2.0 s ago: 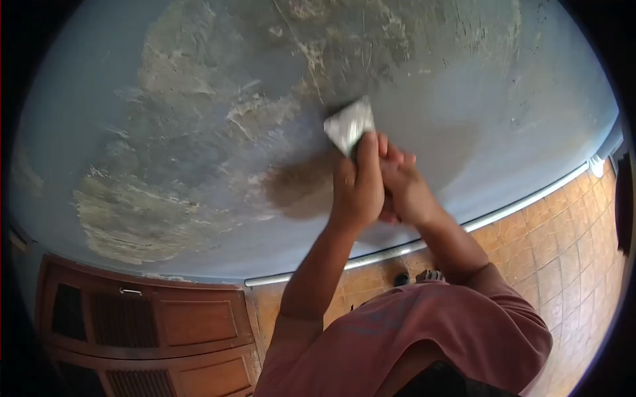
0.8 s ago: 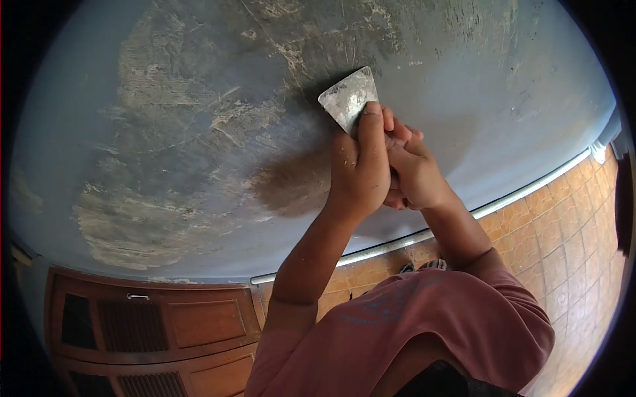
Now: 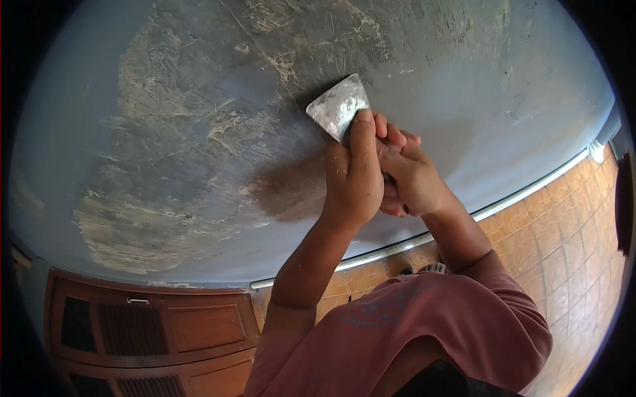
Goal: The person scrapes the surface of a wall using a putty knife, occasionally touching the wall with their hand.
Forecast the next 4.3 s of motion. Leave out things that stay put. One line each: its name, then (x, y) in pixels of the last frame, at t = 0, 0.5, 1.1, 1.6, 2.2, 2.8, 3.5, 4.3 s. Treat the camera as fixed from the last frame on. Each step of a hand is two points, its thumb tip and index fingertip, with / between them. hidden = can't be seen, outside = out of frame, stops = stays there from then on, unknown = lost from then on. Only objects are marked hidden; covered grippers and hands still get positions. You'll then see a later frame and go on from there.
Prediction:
metal putty knife: (347, 117) (312, 179) (339, 173) (358, 166) (356, 149) (353, 170) (329, 210) (329, 208)
left hand: (363, 112)/(381, 138) (312, 173)/(351, 159) (354, 167)/(369, 175) (369, 170)/(379, 184) (369, 155)/(380, 175) (361, 175)/(394, 182) (330, 210)/(352, 211) (335, 209)/(350, 213)
right hand: (371, 149)/(367, 176) (361, 215)/(353, 184) (377, 206)/(365, 178) (383, 211)/(383, 181) (376, 200)/(381, 168) (375, 212)/(371, 187) (339, 224)/(333, 235) (337, 219)/(333, 232)

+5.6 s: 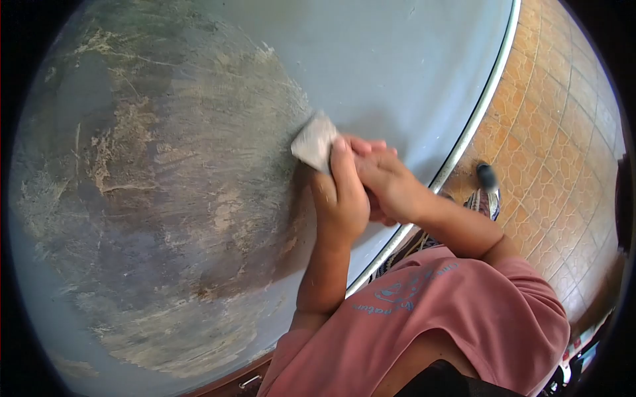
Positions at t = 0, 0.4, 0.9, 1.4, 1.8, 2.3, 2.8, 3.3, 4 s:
metal putty knife: (324, 149) (332, 149) (340, 172) (328, 139) (331, 144) (330, 134) (333, 134) (334, 172) (339, 172)
left hand: (337, 145)/(362, 152) (341, 142)/(366, 148) (364, 170)/(379, 163) (352, 144)/(367, 149) (358, 142)/(374, 146) (347, 132)/(369, 136) (353, 133)/(378, 133) (344, 164)/(371, 162) (348, 163)/(378, 160)
right hand: (349, 158)/(354, 197) (357, 167)/(355, 181) (375, 213)/(361, 176) (360, 198)/(352, 157) (364, 195)/(354, 149) (365, 184)/(355, 144) (372, 193)/(358, 142) (363, 211)/(355, 168) (370, 210)/(360, 168)

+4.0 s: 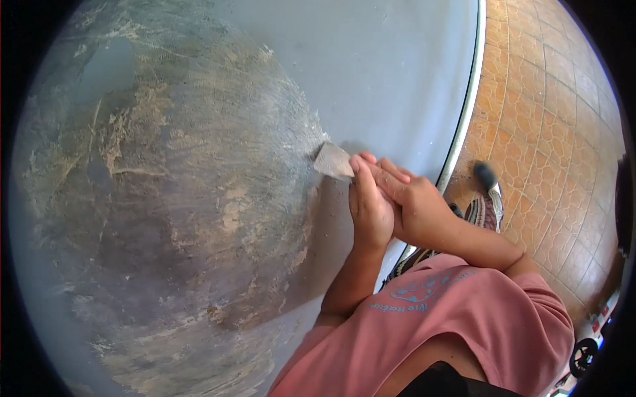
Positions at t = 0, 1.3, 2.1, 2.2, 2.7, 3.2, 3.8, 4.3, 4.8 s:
metal putty knife: (342, 166) (344, 165) (333, 121) (336, 144) (328, 125) (332, 130) (318, 111) (316, 120) (331, 132)
left hand: (349, 154)/(376, 151) (370, 157)/(377, 154) (361, 126)/(375, 132) (366, 137)/(380, 143) (348, 118)/(363, 124) (349, 126)/(372, 128) (328, 103)/(362, 104) (320, 114)/(362, 112) (334, 122)/(372, 123)
right hand: (377, 201)/(361, 158) (375, 197)/(362, 163) (368, 174)/(354, 144) (373, 183)/(358, 152) (373, 170)/(355, 135) (381, 177)/(358, 138) (375, 158)/(345, 111) (369, 160)/(342, 113) (382, 169)/(356, 123)

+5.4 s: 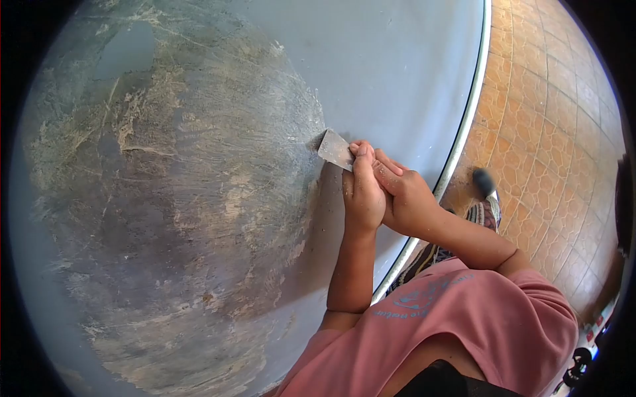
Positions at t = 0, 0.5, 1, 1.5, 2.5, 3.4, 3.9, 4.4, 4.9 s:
metal putty knife: (343, 154) (337, 116) (345, 148) (336, 138) (331, 119) (306, 80) (335, 121) (324, 112) (331, 109)
left hand: (363, 144)/(376, 152) (362, 110)/(378, 123) (364, 141)/(380, 146) (349, 130)/(372, 136) (354, 104)/(373, 109) (320, 74)/(350, 79) (345, 106)/(376, 109) (327, 94)/(365, 97) (333, 94)/(368, 100)
right hand: (372, 189)/(360, 153) (369, 165)/(354, 127) (374, 188)/(361, 146) (372, 174)/(357, 137) (376, 159)/(353, 118) (359, 133)/(334, 93) (384, 155)/(356, 109) (374, 147)/(341, 96) (380, 149)/(349, 99)

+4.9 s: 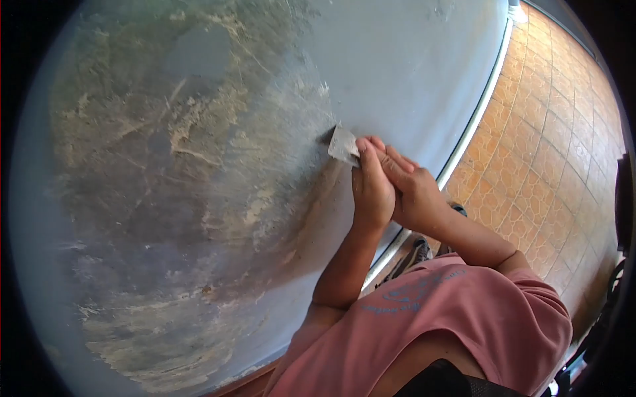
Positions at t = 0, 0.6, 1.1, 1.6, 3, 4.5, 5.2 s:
metal putty knife: (350, 149) (339, 131) (344, 131) (343, 131) (340, 128) (350, 136) (337, 98)
left hand: (357, 139)/(381, 147) (345, 125)/(377, 136) (351, 125)/(384, 132) (349, 125)/(379, 132) (343, 120)/(377, 126) (356, 122)/(387, 128) (343, 102)/(378, 109)
right hand: (381, 188)/(367, 145) (372, 173)/(358, 132) (381, 172)/(364, 127) (381, 169)/(363, 126) (378, 165)/(363, 131) (386, 169)/(370, 131) (379, 152)/(360, 113)

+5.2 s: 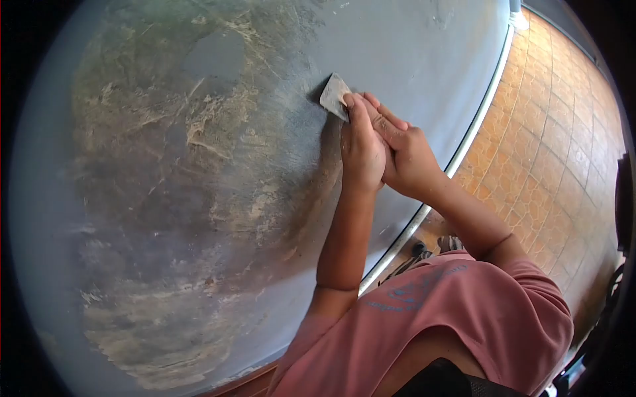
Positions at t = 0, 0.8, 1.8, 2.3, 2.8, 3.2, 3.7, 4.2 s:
metal putty knife: (340, 101) (343, 106) (335, 105) (346, 108) (349, 138) (351, 142) (353, 147) (353, 150)
left hand: (345, 105)/(377, 112) (348, 96)/(379, 105) (343, 103)/(373, 109) (370, 98)/(386, 110) (372, 130)/(384, 136) (373, 134)/(385, 140) (372, 137)/(387, 145) (363, 139)/(383, 146)
right hand: (378, 153)/(361, 116) (377, 150)/(362, 112) (373, 150)/(357, 111) (378, 150)/(360, 117) (374, 175)/(365, 137) (378, 177)/(369, 136) (381, 178)/(370, 147) (381, 180)/(372, 145)

